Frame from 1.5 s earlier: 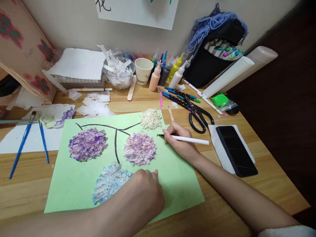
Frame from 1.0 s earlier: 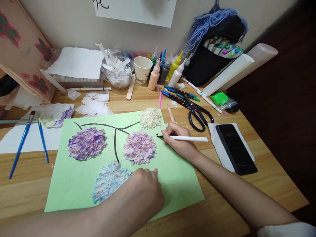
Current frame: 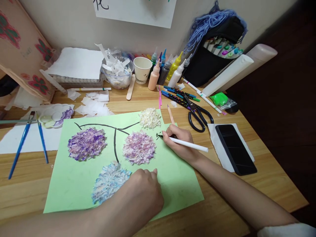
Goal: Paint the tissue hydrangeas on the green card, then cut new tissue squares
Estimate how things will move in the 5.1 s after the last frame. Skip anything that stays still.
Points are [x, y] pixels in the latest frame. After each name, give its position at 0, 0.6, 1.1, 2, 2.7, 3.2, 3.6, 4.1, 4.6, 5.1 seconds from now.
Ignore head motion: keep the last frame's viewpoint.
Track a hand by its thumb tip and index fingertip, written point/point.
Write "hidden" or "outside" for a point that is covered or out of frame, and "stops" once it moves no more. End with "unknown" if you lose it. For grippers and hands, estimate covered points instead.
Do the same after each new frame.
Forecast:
white brush pen: [184, 143] [186, 142] [186, 142] [205, 143] [186, 136] [188, 142] [190, 143] [189, 142] [193, 142] [189, 143]
left hand: [152, 185]/[154, 176] [150, 186]/[154, 178] [151, 187]/[153, 180] [150, 185]/[154, 179] [156, 178]/[160, 168] [161, 182]/[163, 167] [161, 183]/[163, 167] stops
right hand: [163, 133]/[171, 141] [166, 132]/[175, 139] [166, 132]/[174, 140] [180, 127]/[188, 138] [169, 133]/[171, 132] [172, 137]/[174, 138] [173, 137]/[176, 140] [171, 138]/[173, 140] [172, 138]/[175, 139] [165, 141]/[176, 145]

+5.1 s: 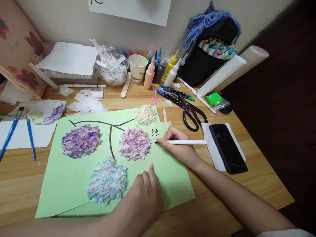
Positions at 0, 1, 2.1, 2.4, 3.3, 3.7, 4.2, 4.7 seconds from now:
white brush pen: [182, 142] [184, 145] [185, 144] [187, 145] [189, 143] [191, 141] [194, 140] [189, 161]
right hand: [158, 139]/[169, 144] [161, 139]/[171, 146] [163, 137]/[172, 144] [165, 139]/[177, 146] [166, 136]/[176, 145] [168, 137]/[180, 144] [170, 130]/[176, 136] [165, 151]/[175, 158]

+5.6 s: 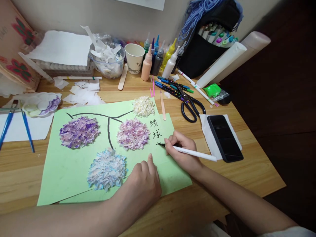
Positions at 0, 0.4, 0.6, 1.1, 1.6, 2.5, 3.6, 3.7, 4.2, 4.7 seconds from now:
white brush pen: [188, 151] [188, 153] [186, 157] [191, 152] [190, 152] [203, 145] hidden hidden hidden hidden
white pen cap: hidden hidden hidden hidden hidden hidden hidden hidden [14, 175] [38, 165]
left hand: [147, 170]/[153, 157] [147, 171]/[154, 157] [148, 170]/[154, 157] [147, 171]/[155, 157] [147, 172]/[154, 158] [148, 169]/[153, 158] [28, 180]/[42, 174] [24, 176]/[41, 167] outside/[10, 153] [43, 168]/[55, 162]
right hand: [164, 141]/[175, 149] [164, 142]/[175, 150] [162, 147]/[172, 154] [167, 143]/[178, 151] [166, 144]/[178, 152] [175, 135]/[182, 141] [174, 133]/[177, 132] [174, 133]/[177, 130] [181, 122]/[173, 121] [77, 152]/[84, 149]

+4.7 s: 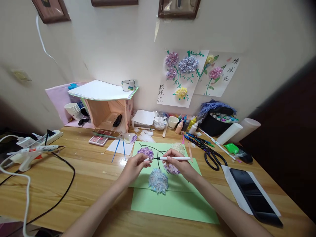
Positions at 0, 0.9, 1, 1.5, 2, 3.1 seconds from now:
white brush pen: [173, 159] [170, 164] [173, 158] [201, 148] [197, 147] [197, 147]
green card with tissue hydrangeas: [159, 166] [159, 166] [159, 166] [159, 165] [156, 162] [118, 148]
white pen cap: [147, 160] [148, 173] [150, 165] hidden hidden hidden
left hand: [150, 161]/[149, 162] [152, 172]/[151, 181] [148, 167]/[150, 168] [140, 166]/[136, 165] [134, 162]/[132, 161] [66, 159]/[62, 157]
right hand: [166, 157]/[164, 158] [161, 177]/[154, 175] [164, 168]/[158, 168] [202, 152]/[192, 148] [196, 148]/[191, 147] [162, 98]/[157, 98]

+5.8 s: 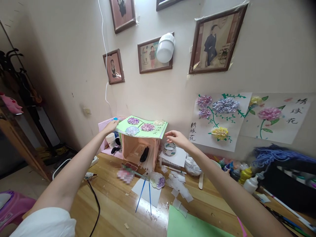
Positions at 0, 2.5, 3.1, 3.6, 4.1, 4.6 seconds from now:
green card with tissue hydrangeas: [141, 127] outside outside outside outside outside
left hand: [121, 121]/[120, 119] outside unknown
right hand: [167, 138]/[165, 135] [71, 207]/[74, 210] [101, 200]/[107, 201] [106, 199]/[111, 202] [122, 167]/[122, 167] [158, 135]/[158, 136]

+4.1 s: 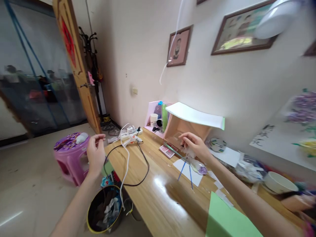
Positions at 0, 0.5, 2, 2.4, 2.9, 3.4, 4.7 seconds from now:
stack of paper with white top sheet: [195, 115] [194, 111] [194, 110] [194, 109] [196, 107] stops
left hand: [110, 133]/[113, 130] [200, 117]/[199, 121] [198, 117]/[198, 117] [199, 117]/[200, 119] [205, 115]/[204, 117] [209, 115]/[210, 119] [206, 114]/[208, 120]
right hand: [183, 138]/[180, 139] [218, 123]/[217, 124] [219, 121]/[211, 121] [215, 119]/[214, 124] [218, 116]/[218, 122] [215, 120]/[214, 122] [225, 113]/[220, 117]

